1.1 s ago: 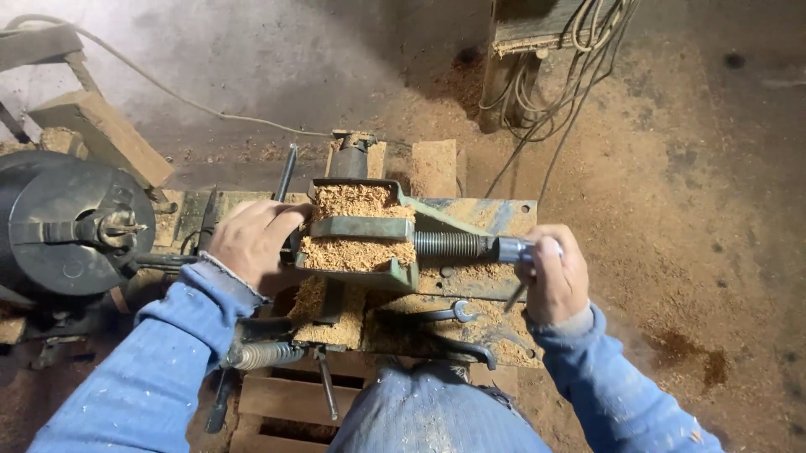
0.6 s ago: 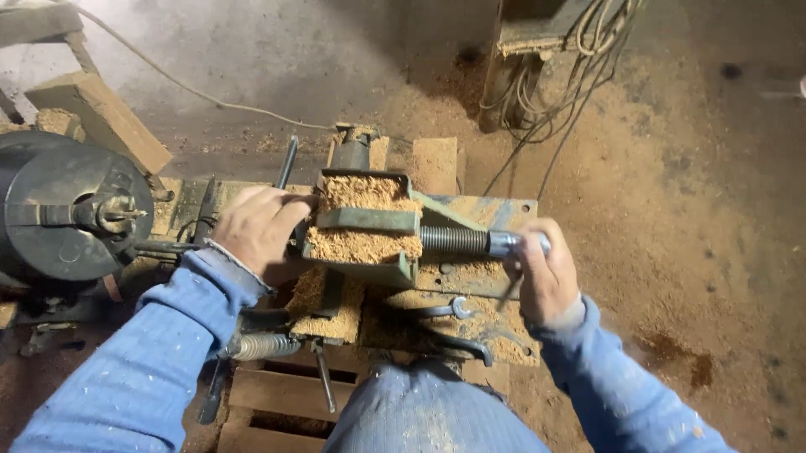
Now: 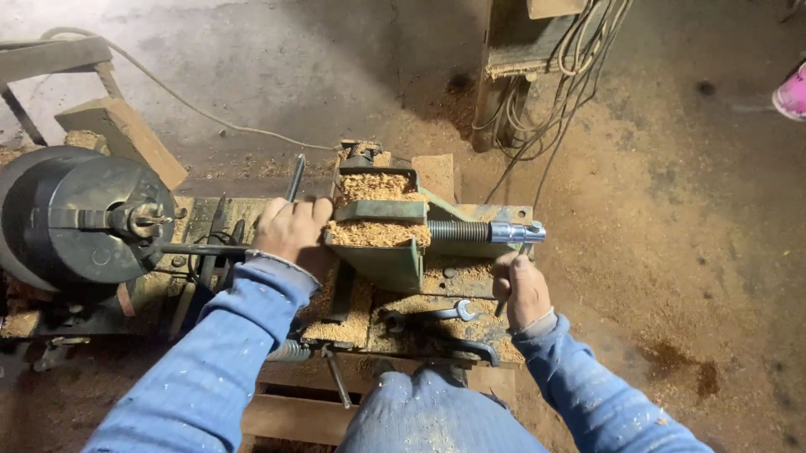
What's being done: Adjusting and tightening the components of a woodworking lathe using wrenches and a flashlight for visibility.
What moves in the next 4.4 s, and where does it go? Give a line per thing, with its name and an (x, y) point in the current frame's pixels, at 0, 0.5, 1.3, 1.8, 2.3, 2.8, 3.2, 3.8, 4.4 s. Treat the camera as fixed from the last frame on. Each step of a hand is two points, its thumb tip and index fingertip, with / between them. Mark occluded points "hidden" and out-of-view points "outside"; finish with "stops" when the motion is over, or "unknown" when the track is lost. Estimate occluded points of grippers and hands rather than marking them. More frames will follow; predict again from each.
threaded tailstock screw with chrome T-handle: (519, 233) (522, 231) (529, 232) (528, 236) (523, 238) (529, 242) (524, 237) (529, 239) (533, 246)
left hand: (311, 234)/(322, 221) (318, 231)/(321, 214) (293, 226)/(314, 212) (315, 249)/(317, 211) (320, 244)/(317, 207) (320, 235)/(313, 209) (321, 233)/(311, 208) (317, 228)/(306, 184) (317, 229)/(302, 185)
right hand: (524, 255)/(491, 274) (524, 284)/(501, 324) (521, 309)/(505, 349) (519, 298)/(503, 312) (509, 286)/(495, 287) (506, 255)/(519, 256) (534, 172)/(531, 168) (541, 218)/(520, 208) (555, 226)/(532, 209)

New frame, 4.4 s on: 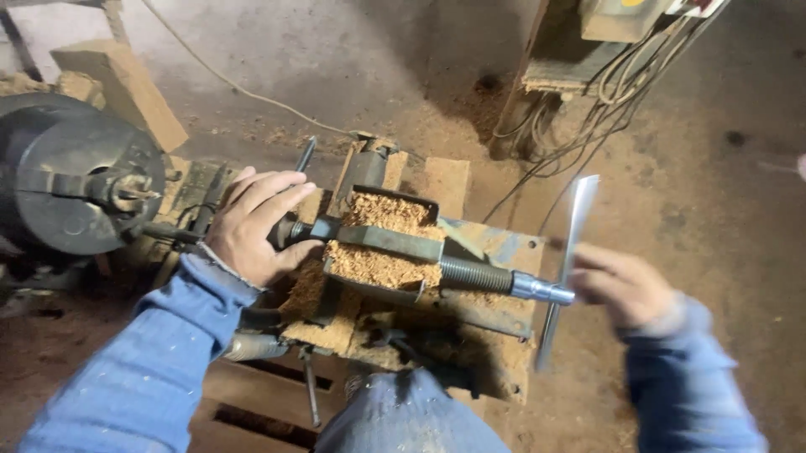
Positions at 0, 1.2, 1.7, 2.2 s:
threaded tailstock screw with chrome T-handle: (545, 291) hidden (486, 331) hidden
left hand: (319, 243)/(309, 188) (323, 242)/(304, 182) (290, 255)/(280, 195) (108, 452)/(119, 425)

